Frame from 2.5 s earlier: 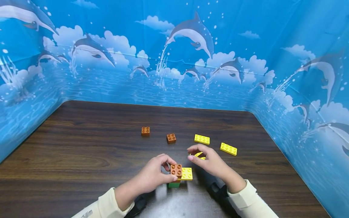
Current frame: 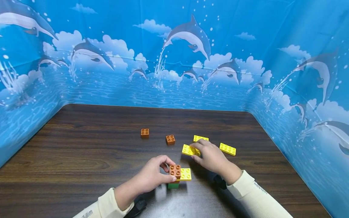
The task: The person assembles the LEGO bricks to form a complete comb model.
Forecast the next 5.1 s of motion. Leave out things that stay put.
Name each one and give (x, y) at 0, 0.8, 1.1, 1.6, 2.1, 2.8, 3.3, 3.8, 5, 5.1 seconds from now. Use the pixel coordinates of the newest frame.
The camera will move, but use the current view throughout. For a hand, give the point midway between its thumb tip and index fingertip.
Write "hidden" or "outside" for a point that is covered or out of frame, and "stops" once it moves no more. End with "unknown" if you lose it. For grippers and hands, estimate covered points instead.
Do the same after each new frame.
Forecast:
yellow 2x4 LEGO plate: (191, 151) (186, 156) (184, 161) (182, 167) stops
right hand: (187, 153) (181, 158) (179, 163) (178, 169) stops

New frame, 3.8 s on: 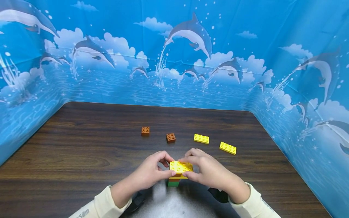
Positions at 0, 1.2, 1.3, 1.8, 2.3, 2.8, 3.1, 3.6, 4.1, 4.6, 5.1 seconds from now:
left hand: (171, 168) (171, 168) (171, 167) (162, 153) (148, 135) (142, 127) (140, 125) (141, 126) (143, 129) stops

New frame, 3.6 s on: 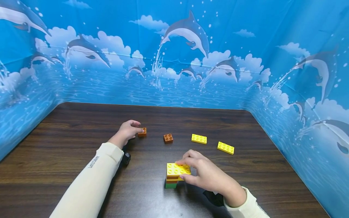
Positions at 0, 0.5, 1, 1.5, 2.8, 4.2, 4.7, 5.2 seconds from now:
brown 2x2 LEGO brick: (142, 131) (142, 131) (143, 131) (143, 131) (149, 129) (168, 157) (171, 163) (172, 167)
left hand: (137, 127) (139, 130) (139, 132) (141, 131) (145, 129) (166, 156) (169, 163) (170, 167)

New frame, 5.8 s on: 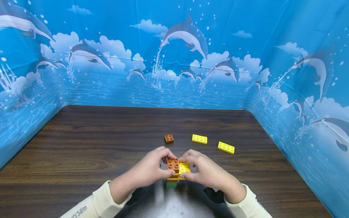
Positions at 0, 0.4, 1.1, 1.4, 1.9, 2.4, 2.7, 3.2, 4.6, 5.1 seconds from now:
right hand: (175, 170) (175, 169) (171, 165) (171, 165) (172, 166) (172, 166) (180, 158) (196, 145) (221, 141) (222, 148)

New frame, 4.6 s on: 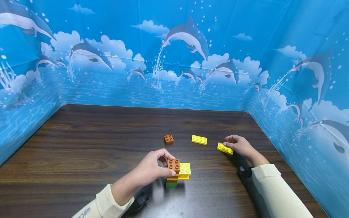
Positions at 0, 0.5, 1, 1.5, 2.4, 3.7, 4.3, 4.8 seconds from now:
yellow 2x4 LEGO plate: (225, 148) (225, 148) (225, 148) (221, 143) (201, 145) (185, 159) (181, 162) (180, 162)
right hand: (220, 142) (221, 149) (221, 149) (217, 143) (197, 149) (181, 161) (176, 164) (176, 164)

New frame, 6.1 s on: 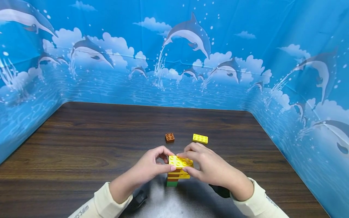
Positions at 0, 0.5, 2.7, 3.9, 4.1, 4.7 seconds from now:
brown 2x2 LEGO brick: (170, 137) (170, 137) (170, 137) (170, 135) (168, 133) (169, 129)
left hand: (171, 161) (171, 162) (166, 135) (166, 136) (165, 133) (165, 129)

